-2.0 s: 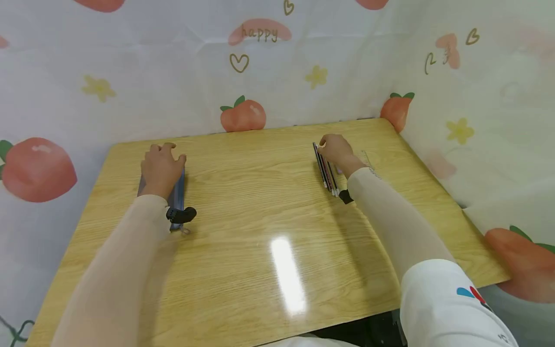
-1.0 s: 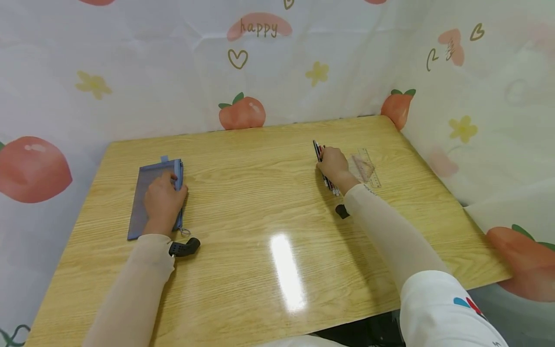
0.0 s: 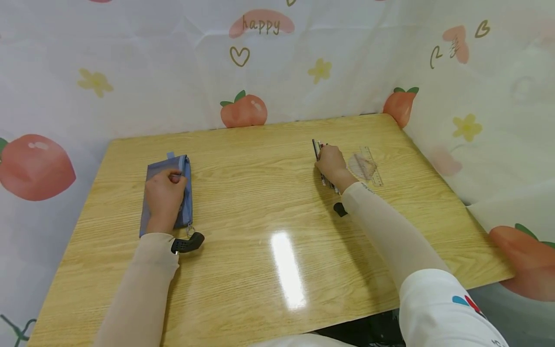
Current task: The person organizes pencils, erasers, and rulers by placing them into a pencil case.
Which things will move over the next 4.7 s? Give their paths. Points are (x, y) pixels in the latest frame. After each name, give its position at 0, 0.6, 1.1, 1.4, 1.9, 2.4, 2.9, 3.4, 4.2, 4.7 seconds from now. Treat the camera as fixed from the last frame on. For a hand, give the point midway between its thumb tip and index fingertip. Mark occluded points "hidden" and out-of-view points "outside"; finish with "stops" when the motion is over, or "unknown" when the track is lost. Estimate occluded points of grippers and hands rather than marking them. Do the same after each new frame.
blue mesh pencil case: (168, 194) (179, 193) (190, 192) (194, 191) (198, 191) (209, 190) (219, 189) (224, 188) (231, 188) (236, 188)
dark blue pencil: (318, 162) (312, 161) (302, 163) (299, 166) (292, 171) (287, 172) (281, 174) (272, 178) (264, 181) (261, 184)
left hand: (176, 175) (186, 174) (193, 174) (197, 175) (202, 175) (211, 174) (221, 173) (228, 172) (236, 172) (240, 171)
right hand: (315, 165) (308, 158) (300, 158) (296, 163) (289, 167) (285, 169) (278, 172) (270, 176) (262, 179) (258, 182)

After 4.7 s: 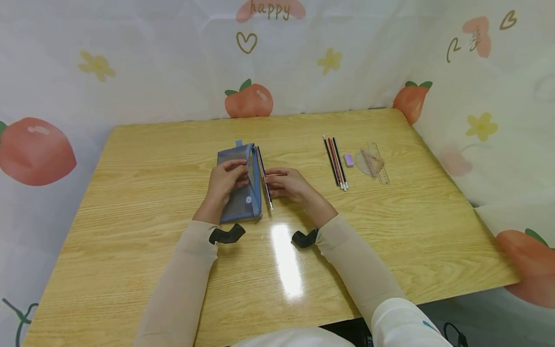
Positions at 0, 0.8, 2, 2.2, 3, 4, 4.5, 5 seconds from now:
black pencil with white tip: (330, 161) (330, 161) (330, 161) (330, 161) (330, 161) (327, 162) (325, 160) (312, 166)
right hand: (262, 176) (258, 176) (255, 177) (261, 175) (329, 147) (322, 155) (322, 151) (310, 155)

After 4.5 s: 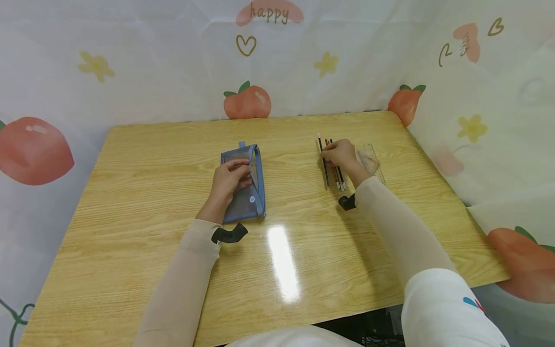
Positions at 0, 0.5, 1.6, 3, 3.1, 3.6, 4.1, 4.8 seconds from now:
black pencil with white tip: (323, 160) (311, 165) (290, 175) (274, 183) (273, 183) (268, 183) hidden hidden
right hand: (320, 151) (308, 155) (284, 166) (266, 173) (266, 173) (263, 171) (261, 175) (268, 170)

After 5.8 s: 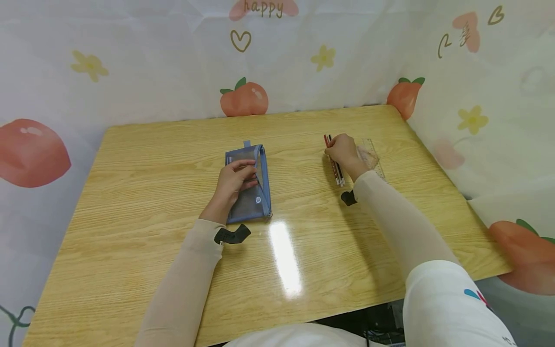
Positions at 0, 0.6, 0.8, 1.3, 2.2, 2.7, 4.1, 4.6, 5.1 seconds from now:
red pencil: (331, 160) (330, 160) (330, 160) (327, 160) (310, 161) (296, 165) (281, 173) (276, 177) (273, 178)
right hand: (325, 149) (324, 150) (324, 151) (323, 152) (305, 150) (291, 156) (277, 163) (269, 167) (266, 168)

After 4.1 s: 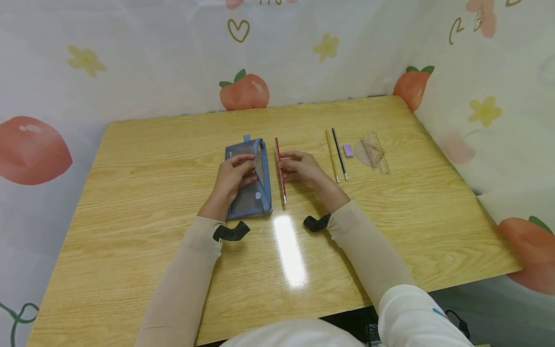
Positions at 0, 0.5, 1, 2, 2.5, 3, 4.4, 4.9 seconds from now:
yellow pencil: (332, 156) (332, 156) (332, 156) (332, 156) (332, 156) (332, 156) (322, 160) (315, 159)
right hand: (278, 159) (269, 163) (266, 164) (263, 167) (280, 156) (318, 137) (318, 148) (312, 148)

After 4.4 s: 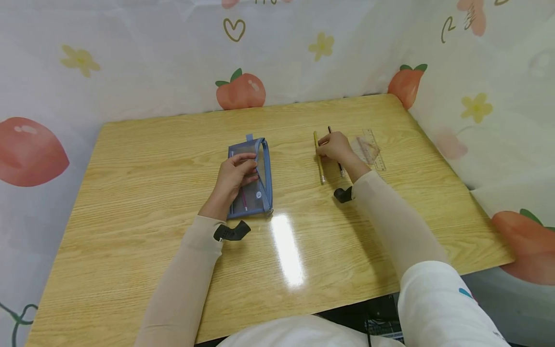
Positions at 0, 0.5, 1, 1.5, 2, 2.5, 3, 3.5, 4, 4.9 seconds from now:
yellow pencil: (319, 157) (312, 156) (306, 157) (303, 158) (297, 160) (294, 160) (287, 163) (281, 167) (275, 172) (264, 169)
right hand: (315, 146) (309, 146) (303, 148) (300, 148) (294, 149) (290, 150) (284, 152) (276, 156) (268, 159) (261, 162)

